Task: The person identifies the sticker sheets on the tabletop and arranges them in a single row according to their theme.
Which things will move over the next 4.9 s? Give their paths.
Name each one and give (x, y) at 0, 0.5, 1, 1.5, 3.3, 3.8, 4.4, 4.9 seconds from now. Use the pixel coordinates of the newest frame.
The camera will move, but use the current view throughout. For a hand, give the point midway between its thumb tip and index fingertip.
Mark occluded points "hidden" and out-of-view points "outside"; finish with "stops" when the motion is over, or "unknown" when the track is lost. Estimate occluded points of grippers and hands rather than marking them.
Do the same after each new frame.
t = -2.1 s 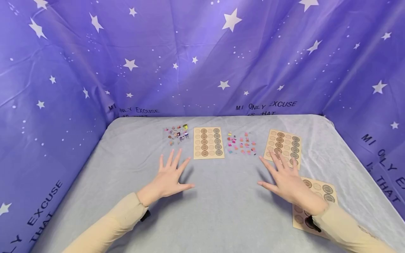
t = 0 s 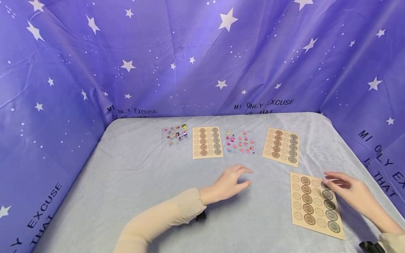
tan sheet of round stickers: (314, 202) (314, 202) (314, 202) (314, 202) (312, 202) (304, 197) (286, 188) (273, 182)
left hand: (256, 178) (271, 183) (280, 185) (284, 187) (293, 192) (286, 186) (270, 177) (258, 173)
right hand: (331, 178) (336, 182) (341, 189) (340, 190) unknown

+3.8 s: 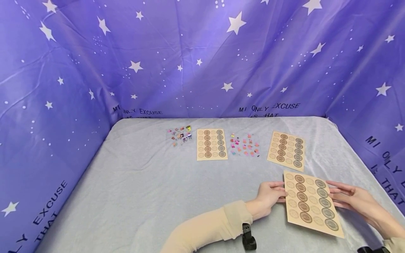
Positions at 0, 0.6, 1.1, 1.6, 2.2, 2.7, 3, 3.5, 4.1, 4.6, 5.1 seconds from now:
tan sheet of round stickers: (310, 202) (292, 192) (278, 186) (265, 181) (247, 176) (233, 174) (223, 173) (208, 172) (191, 173) (178, 173) (165, 174)
left hand: (292, 190) (275, 181) (263, 176) (250, 173) (233, 170) (218, 167) (210, 167) (194, 167) (178, 169) (164, 169) (151, 169)

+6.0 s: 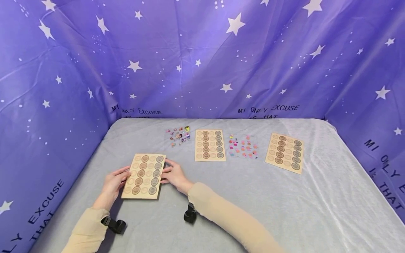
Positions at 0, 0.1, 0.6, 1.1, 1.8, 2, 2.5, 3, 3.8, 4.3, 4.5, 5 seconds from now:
tan sheet of round stickers: (144, 176) (143, 176) (139, 175) stops
left hand: (131, 170) (130, 170) (126, 170) (122, 170) (123, 171) (124, 167) (134, 162) (145, 158) (168, 153) (182, 150) (187, 149) (195, 146)
right hand: (164, 168) (163, 168) (158, 168) (155, 169) (157, 172) (157, 174) (168, 170) (183, 161) (206, 153) (217, 147) (221, 145) (224, 143)

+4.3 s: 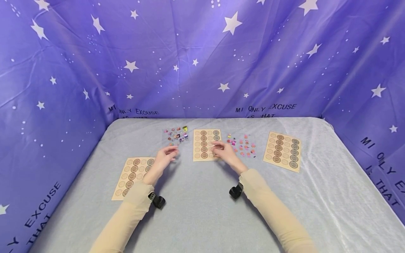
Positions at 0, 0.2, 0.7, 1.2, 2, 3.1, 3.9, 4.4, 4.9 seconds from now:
tan sheet of round stickers: (208, 145) (208, 145) (208, 145) (208, 145) (208, 145) (206, 149) (192, 160) (185, 165) (179, 168)
left hand: (180, 150) (185, 149) (193, 146) (195, 146) (196, 148) (192, 154) (178, 163) (170, 169) (165, 173)
right hand: (215, 147) (219, 145) (222, 143) (222, 142) (225, 143) (224, 149) (212, 160) (204, 165) (199, 168)

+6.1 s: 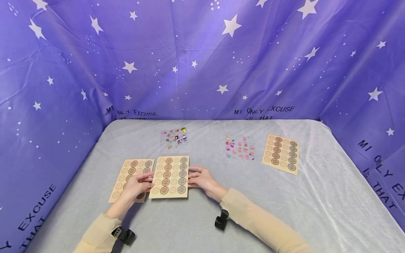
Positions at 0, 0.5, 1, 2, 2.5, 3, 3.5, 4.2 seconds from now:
left hand: (155, 180) (153, 181) (154, 182) (156, 176) (166, 172) (182, 168) (201, 167) (230, 169)
right hand: (190, 175) (188, 178) (188, 179) (194, 179) (210, 174) (230, 170) (251, 169) (280, 165)

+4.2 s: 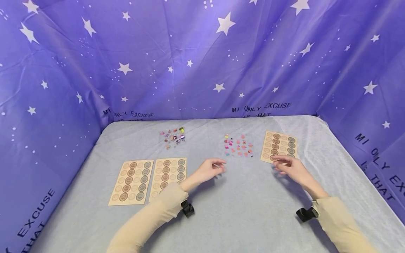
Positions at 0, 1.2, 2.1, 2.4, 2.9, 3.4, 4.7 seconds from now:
left hand: (229, 168) (259, 159) (269, 153) (269, 153) (266, 151) (266, 152) (260, 152)
right hand: (278, 161) (300, 151) (305, 143) (304, 143) (301, 145) (300, 147) (295, 146)

